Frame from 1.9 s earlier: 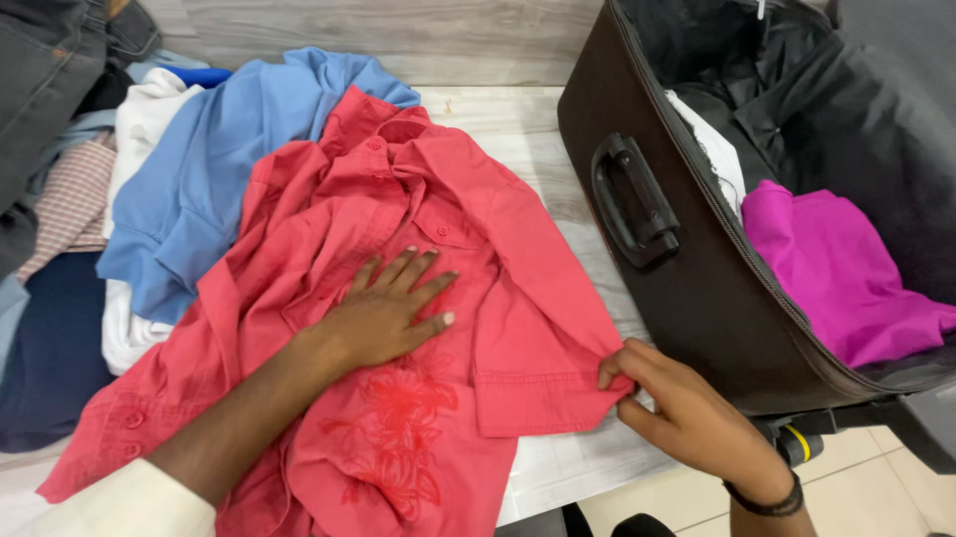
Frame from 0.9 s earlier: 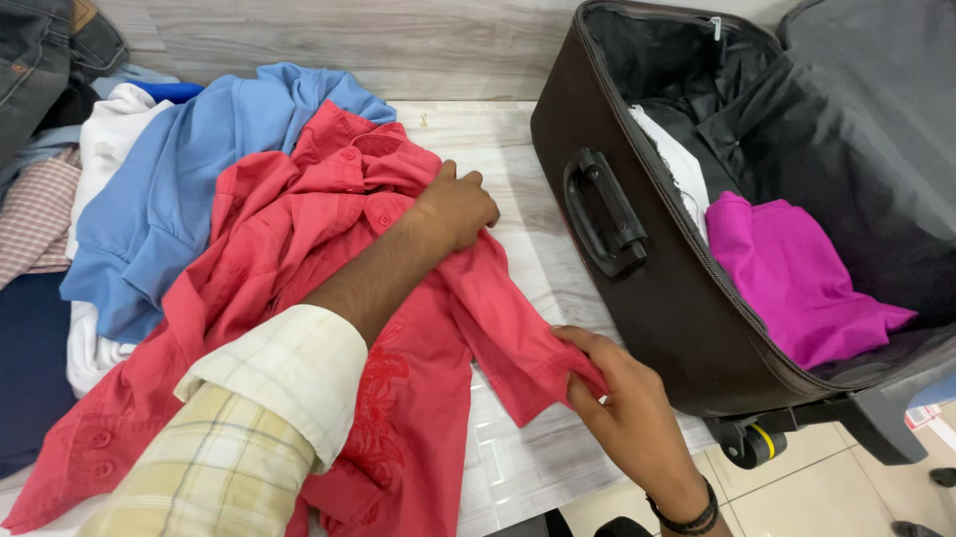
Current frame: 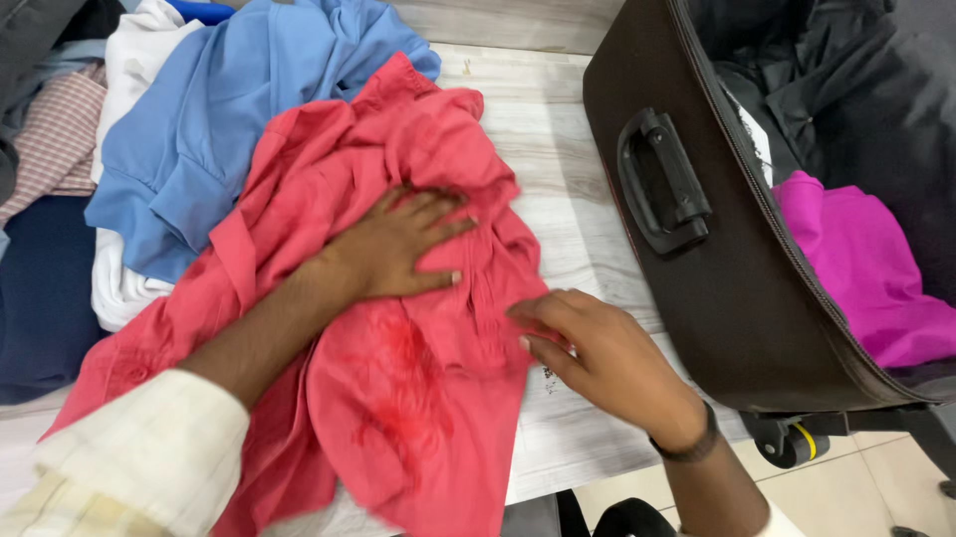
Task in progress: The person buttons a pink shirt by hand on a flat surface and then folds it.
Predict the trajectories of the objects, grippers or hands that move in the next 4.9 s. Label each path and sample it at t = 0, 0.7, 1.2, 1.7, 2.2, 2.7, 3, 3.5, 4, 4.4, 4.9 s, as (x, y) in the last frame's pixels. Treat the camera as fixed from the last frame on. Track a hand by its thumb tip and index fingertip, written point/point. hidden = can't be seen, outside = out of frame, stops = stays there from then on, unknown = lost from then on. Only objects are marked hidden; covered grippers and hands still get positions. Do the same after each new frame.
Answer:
pink button-up shirt: (366, 291) (364, 264) stops
left hand: (456, 283)/(472, 218) (445, 281)/(453, 261) (450, 282)/(442, 260) (429, 271)/(440, 259) (458, 297)/(457, 271) (453, 288)/(445, 278) (460, 291)/(445, 283) (452, 263)/(454, 262) (449, 256)/(449, 252) (434, 248)/(452, 260) (456, 272)/(450, 264)
right hand: (531, 349)/(519, 318) (503, 275)/(482, 245) (487, 279)/(489, 257) (487, 269)/(476, 252) (490, 279)/(474, 260) (482, 283)/(474, 270) (478, 274)/(468, 262) (500, 266)/(492, 258) (477, 269)/(483, 253) (471, 272)/(488, 254) (479, 270)/(485, 251)

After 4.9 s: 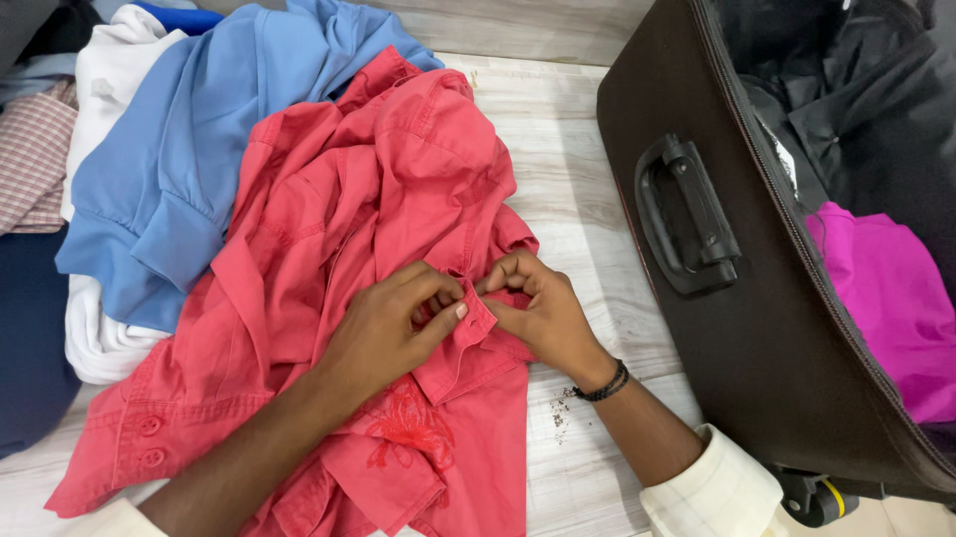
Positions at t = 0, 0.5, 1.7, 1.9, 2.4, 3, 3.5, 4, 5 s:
left hand: (459, 311)/(452, 302) (471, 323)/(467, 301) (456, 297)/(451, 283) (475, 344)/(464, 311) (422, 285)/(430, 274) (445, 287)/(452, 284) (450, 296)/(456, 302) (448, 293)/(457, 304) (452, 312)/(447, 305)
right hand: (483, 306)/(490, 285) (490, 304)/(503, 282) (482, 325)/(477, 268) (483, 306)/(481, 253) (476, 335)/(477, 289) (480, 305)/(471, 297) (476, 312)/(473, 294) (482, 306)/(482, 293) (474, 315)/(474, 289)

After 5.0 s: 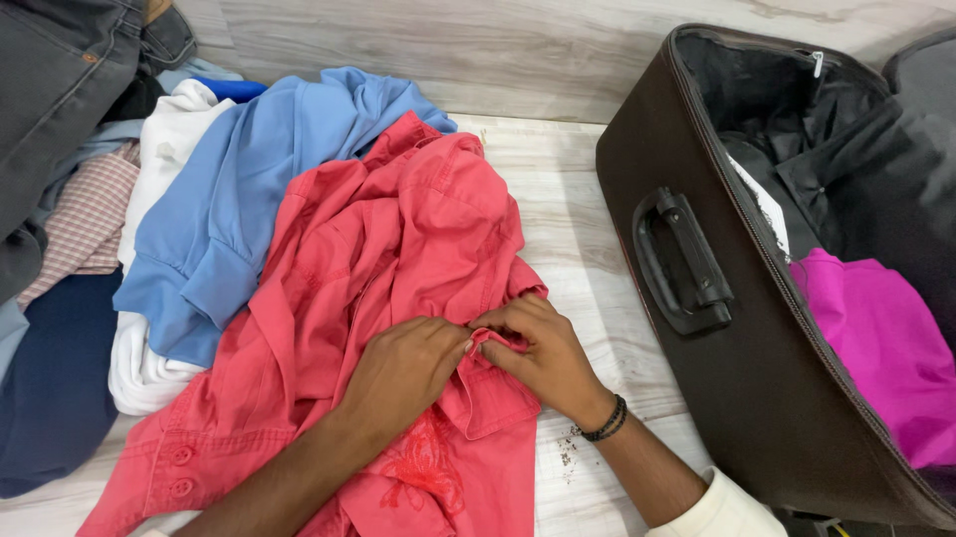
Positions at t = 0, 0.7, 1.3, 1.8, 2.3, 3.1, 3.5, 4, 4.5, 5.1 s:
pink button-up shirt: (381, 340) (382, 342) (381, 345) (379, 344) (383, 346) (483, 375) (458, 362) (435, 301) (407, 451) (447, 246)
left hand: (463, 348)/(458, 341) (442, 358)/(447, 345) (453, 351)/(448, 345) (456, 356)/(456, 347) (473, 380)/(468, 317) (294, 294)/(321, 252) (269, 186)/(254, 123) (220, 37)/outside outside (198, 207)/(211, 148)
right hand: (484, 350)/(483, 326) (484, 339)/(474, 319) (481, 337)/(475, 315) (483, 330)/(483, 315) (578, 290)/(546, 287) (669, 316)/(662, 298) (613, 221)/(617, 194) (607, 113)/(626, 76) (649, 495)/(611, 451) (712, 225)/(701, 182)

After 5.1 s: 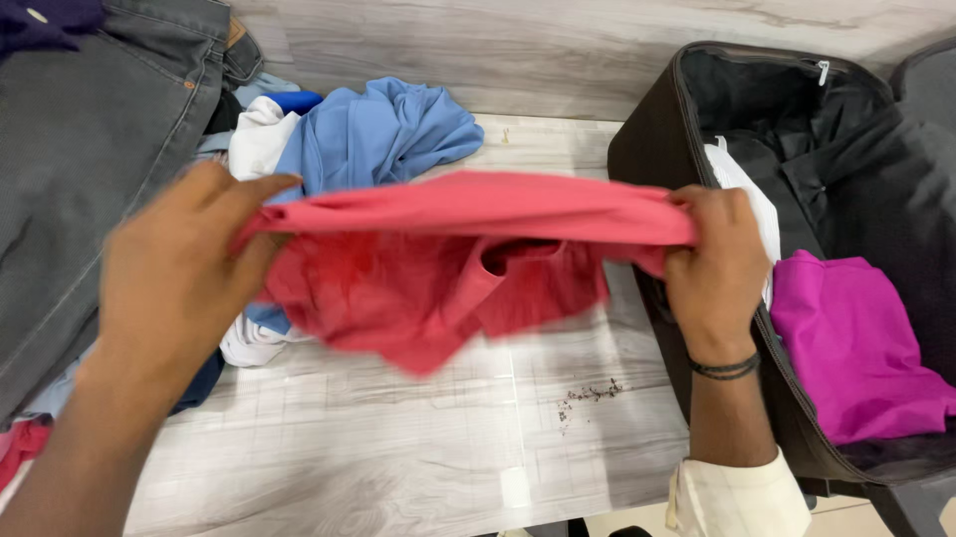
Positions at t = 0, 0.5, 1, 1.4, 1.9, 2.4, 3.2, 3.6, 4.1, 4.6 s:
pink button-up shirt: (456, 261) (445, 346) (448, 375) (438, 375) (455, 373) (453, 387) (487, 351) (474, 370) (475, 367) (707, 344)
left hand: (277, 238)/(285, 196) (294, 457)/(320, 422) (332, 338)/(342, 280) (285, 450)/(230, 379) (344, 350)/(344, 311) (428, 416)/(418, 363) (536, 398)/(535, 363) (517, 523)/(520, 487) (440, 414)/(409, 341) (569, 321)/(647, 253)
right hand: (685, 239)/(673, 204) (667, 421)/(639, 397) (615, 314)/(604, 270) (588, 354)/(619, 307) (617, 370)/(653, 335) (596, 397)/(615, 347) (414, 427)/(430, 385) (480, 384)/(477, 337) (555, 373)/(594, 311) (767, 465)/(843, 354)

